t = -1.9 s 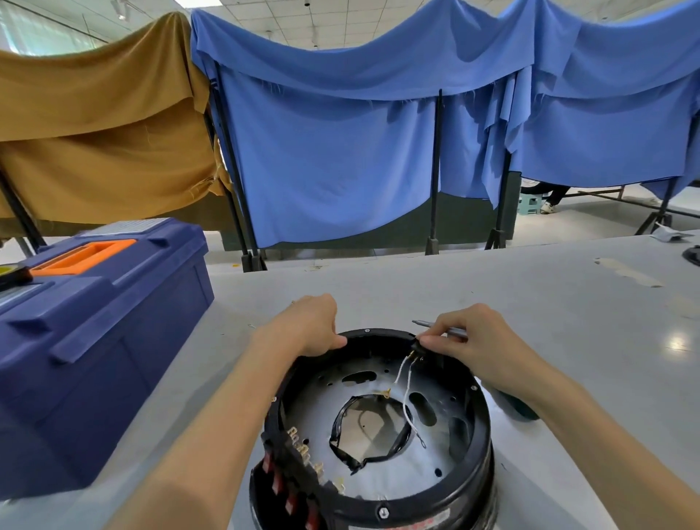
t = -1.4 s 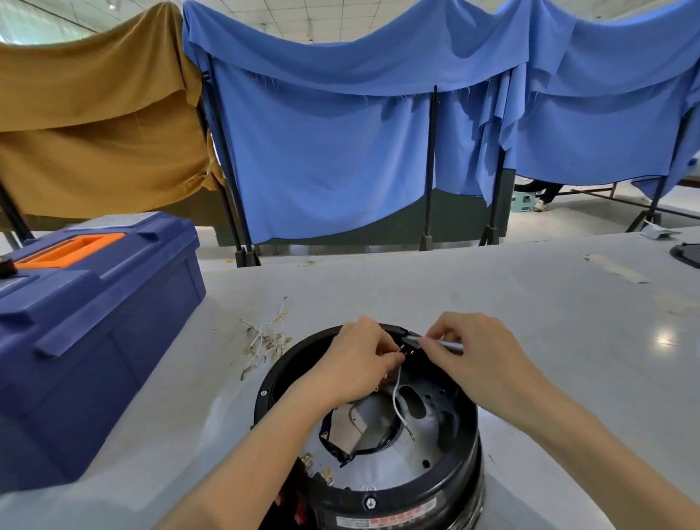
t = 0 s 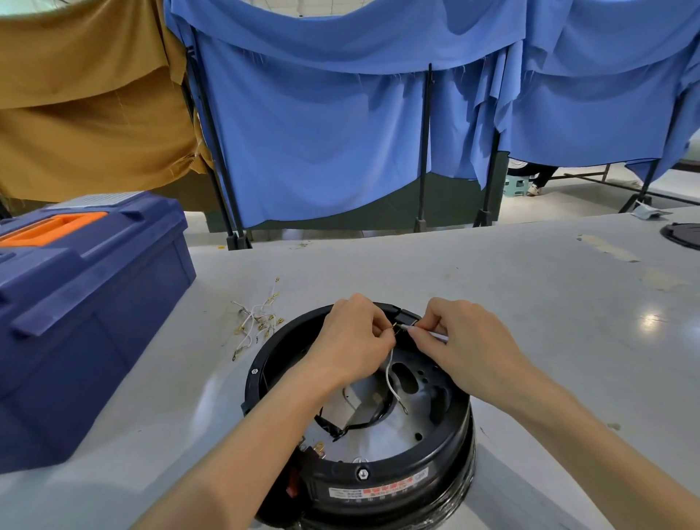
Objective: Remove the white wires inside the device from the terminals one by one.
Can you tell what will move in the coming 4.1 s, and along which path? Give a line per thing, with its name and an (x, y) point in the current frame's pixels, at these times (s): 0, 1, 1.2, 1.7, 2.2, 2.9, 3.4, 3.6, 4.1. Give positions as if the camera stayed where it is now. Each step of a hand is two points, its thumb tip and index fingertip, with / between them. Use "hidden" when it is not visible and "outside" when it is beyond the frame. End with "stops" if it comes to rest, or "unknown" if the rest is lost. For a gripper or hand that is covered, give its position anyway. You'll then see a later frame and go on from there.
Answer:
right hand: (406, 324)/(425, 337) (405, 316)/(424, 328) (407, 317)/(423, 329) (406, 321)/(422, 334) (403, 329)/(424, 343) (411, 325)/(412, 319) (416, 323)/(426, 332) (423, 325)/(433, 333) (411, 324)/(420, 334)

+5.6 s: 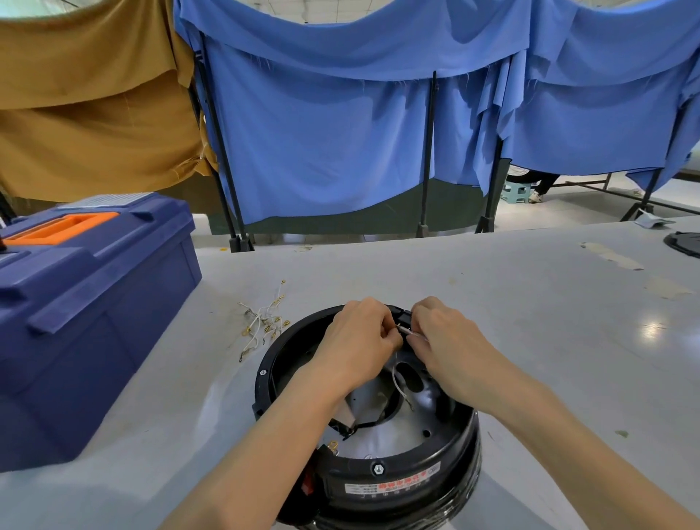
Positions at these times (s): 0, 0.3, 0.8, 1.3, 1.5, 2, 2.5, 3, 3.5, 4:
slim silver metal tool: (410, 332) (418, 319) (427, 331) (427, 335) (428, 336) (428, 335) (431, 336) (427, 336) (424, 342) (427, 336)
left hand: (393, 331)/(393, 340) (392, 331)/(392, 344) (395, 328)/(394, 338) (396, 328)/(393, 337) (395, 329)/(393, 338) (396, 329)/(393, 339) (396, 328)/(392, 336) (392, 331)/(384, 350) (382, 330)/(379, 339) (377, 337)/(380, 349)
right hand: (407, 331)/(417, 338) (414, 312)/(422, 320) (409, 318)/(420, 323) (409, 316)/(423, 327) (408, 320)/(428, 333) (408, 323)/(432, 337) (407, 327)/(431, 338) (408, 324)/(430, 335) (404, 331)/(426, 341) (410, 324)/(432, 339)

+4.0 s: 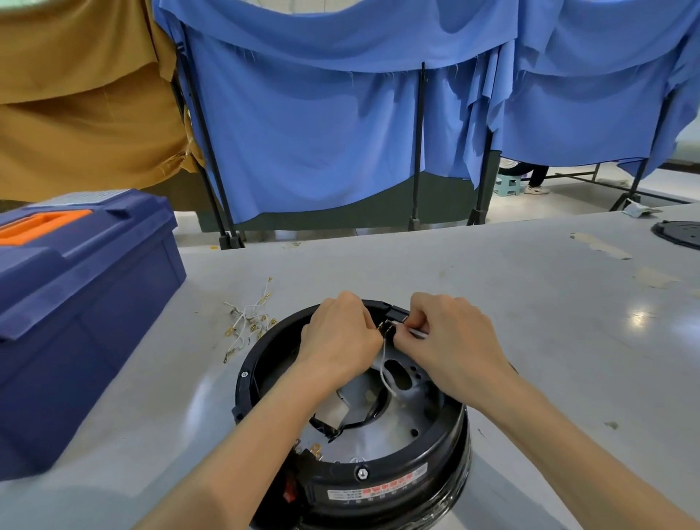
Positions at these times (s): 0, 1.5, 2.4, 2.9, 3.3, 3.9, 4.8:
slim silver metal tool: (415, 331) (416, 302) (407, 333) (400, 332) (404, 334) (410, 337) (409, 338)
short white wire: (382, 372) (382, 372) (381, 377) (384, 377) hidden hidden (361, 380)
left hand: (365, 333)/(368, 346) (378, 278)/(364, 295) (384, 330)/(388, 349) (384, 330)/(384, 350) (384, 331)/(384, 348) (382, 329)/(375, 348) (372, 332)/(373, 349)
right hand: (398, 320)/(420, 334) (403, 293)/(411, 300) (400, 315)/(412, 323) (400, 319)/(413, 323) (401, 321)/(411, 323) (397, 320)/(409, 329) (394, 317)/(406, 330)

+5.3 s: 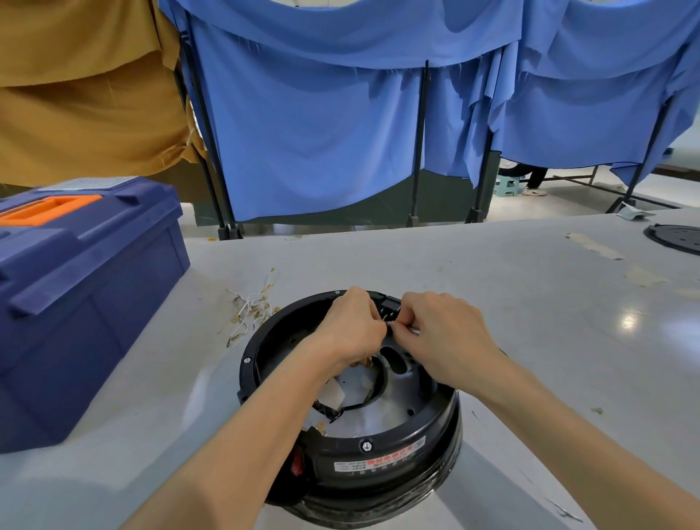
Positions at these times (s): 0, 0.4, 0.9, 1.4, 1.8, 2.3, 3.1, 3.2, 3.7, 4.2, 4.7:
round black device housing: (351, 401) (351, 401) (351, 401) (351, 401) (349, 394) (349, 398) (354, 382) stops
slim silver metal tool: (410, 329) (409, 324) (406, 328) (410, 299) (405, 290) (404, 291) (410, 254) (400, 260) (410, 265) stops
short white wire: (366, 362) (362, 361) (361, 361) (362, 365) hidden hidden (355, 299) (355, 294) (370, 266) (363, 272) (261, 274)
left hand: (368, 326)/(385, 331) (366, 328)/(380, 338) (368, 325)/(375, 337) (386, 317)/(375, 337) (385, 308)/(373, 334) (382, 310)/(368, 330) (372, 251)/(387, 271) (369, 246)/(385, 264) (392, 275)/(394, 284) (378, 262)/(381, 272) (267, 260)/(260, 268)
right hand: (392, 313)/(403, 323) (395, 307)/(406, 320) (387, 310)/(402, 319) (410, 294)/(423, 314) (391, 278)/(401, 290) (393, 281)/(406, 297) (393, 243)/(407, 282) (375, 254)/(389, 292) (377, 310)/(410, 283) (372, 305)/(412, 287) (389, 301)/(405, 288)

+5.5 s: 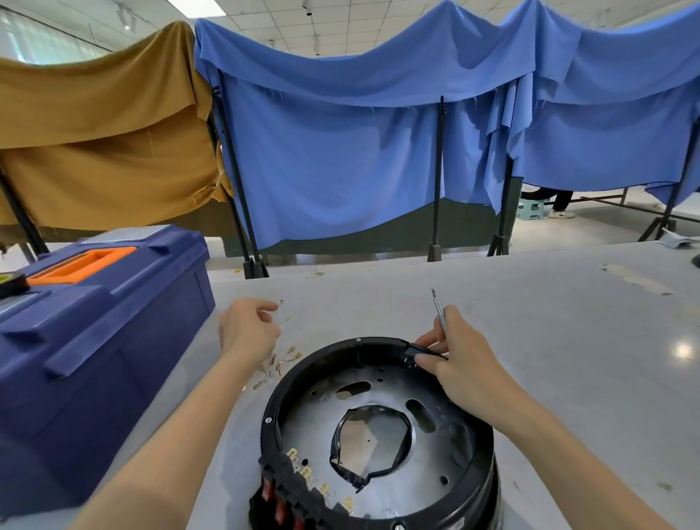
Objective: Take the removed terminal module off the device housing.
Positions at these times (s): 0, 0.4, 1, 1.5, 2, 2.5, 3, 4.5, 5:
round black device housing: (377, 443) (368, 444) (376, 447) (368, 451) (345, 453) (341, 463) (342, 464) (341, 461) (346, 442)
slim silver metal tool: (440, 313) (466, 320) (511, 362) hidden hidden hidden hidden hidden (484, 370)
small black terminal module: (415, 355) (415, 355) (415, 355) (415, 355) (415, 355) hidden hidden (401, 336) (435, 307)
left hand: (266, 330)/(271, 308) (356, 350)/(357, 328) (341, 344)/(377, 330) (359, 343)/(383, 333) (375, 336)/(378, 325) (461, 393)/(441, 434) (456, 395)/(431, 427) (384, 305)/(403, 352) (372, 300)/(362, 325)
right hand: (421, 352)/(436, 339) (425, 350)/(450, 347) (519, 372)/(530, 375) (439, 343)/(433, 365) (413, 344)/(435, 383) (417, 361)/(392, 358) (414, 371)/(397, 367) (405, 335)/(395, 333) (434, 312)/(433, 314)

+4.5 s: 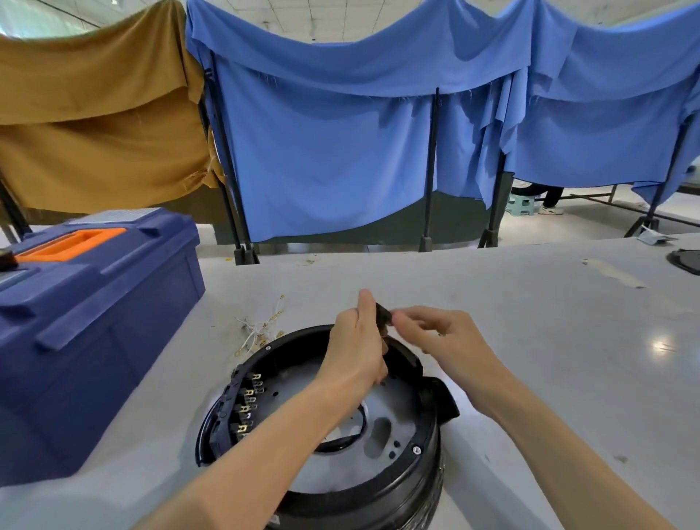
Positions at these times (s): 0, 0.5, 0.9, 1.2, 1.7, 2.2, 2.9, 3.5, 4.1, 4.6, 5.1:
round black device housing: (324, 433) (330, 418) (330, 406) (330, 410) (357, 421) (367, 429) (373, 421) (366, 417) (364, 410) (353, 424) (341, 424)
small black terminal module: (383, 317) (418, 292) (380, 315) stops
left hand: (369, 289)/(386, 334) (359, 285)/(349, 309) (348, 303)/(323, 333) (347, 305)/(322, 331) (355, 310)/(355, 311) (340, 336)/(334, 324) (346, 334)/(353, 298) (323, 332)/(315, 308) (328, 331)/(330, 302) (321, 330)/(315, 313) (397, 345)/(382, 327)
right hand: (388, 317)/(378, 315) (417, 297)/(417, 300) (383, 319)/(386, 313) (400, 308)/(395, 295) (393, 341)/(384, 327) (442, 379)/(431, 346) (442, 341)/(429, 335) (426, 333)/(408, 314) (422, 336)/(401, 310) (412, 347)/(391, 342) (406, 323)/(390, 330)

